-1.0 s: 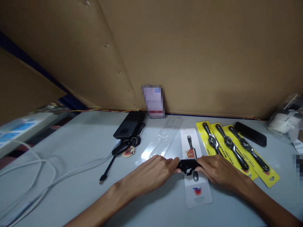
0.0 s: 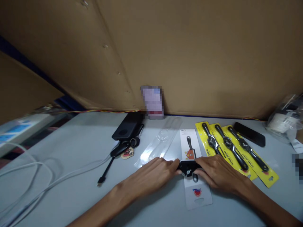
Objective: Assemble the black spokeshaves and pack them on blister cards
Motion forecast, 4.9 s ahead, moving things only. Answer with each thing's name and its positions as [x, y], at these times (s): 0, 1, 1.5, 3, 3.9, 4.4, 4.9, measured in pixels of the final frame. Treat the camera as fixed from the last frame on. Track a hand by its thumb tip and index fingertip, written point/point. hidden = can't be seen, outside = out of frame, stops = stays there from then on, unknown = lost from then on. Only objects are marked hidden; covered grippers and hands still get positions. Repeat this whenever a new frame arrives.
black spokeshave: [188, 167] [187, 171] [187, 159] [219, 122] [213, 127] [213, 127] [216, 125]
left hand: [178, 170]/[173, 173] [167, 169]/[171, 175] [173, 162]/[172, 166] [175, 143]/[170, 129] unknown
right hand: [196, 170]/[196, 169] [200, 170]/[200, 177] [199, 160]/[196, 159] [226, 132]/[222, 134] [220, 134]/[218, 138] [221, 134]/[218, 138] [223, 134]/[221, 137]

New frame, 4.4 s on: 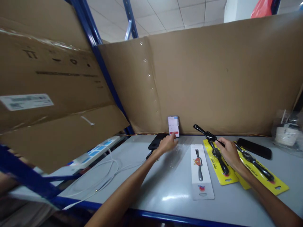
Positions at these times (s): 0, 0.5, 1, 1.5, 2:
black spokeshave: [211, 137] [212, 135] [217, 133] [200, 145] [193, 150]
clear plastic blister shell: [176, 156] [178, 155] [183, 129] [194, 147] [195, 153]
left hand: [181, 140]/[179, 138] [187, 151]/[183, 147] [176, 132]/[183, 133] [188, 143]/[194, 143] [189, 145]/[197, 148]
right hand: [216, 141]/[217, 146] [217, 140]/[219, 145] [216, 139]/[219, 144] [205, 153]/[204, 152] [191, 165]/[194, 153]

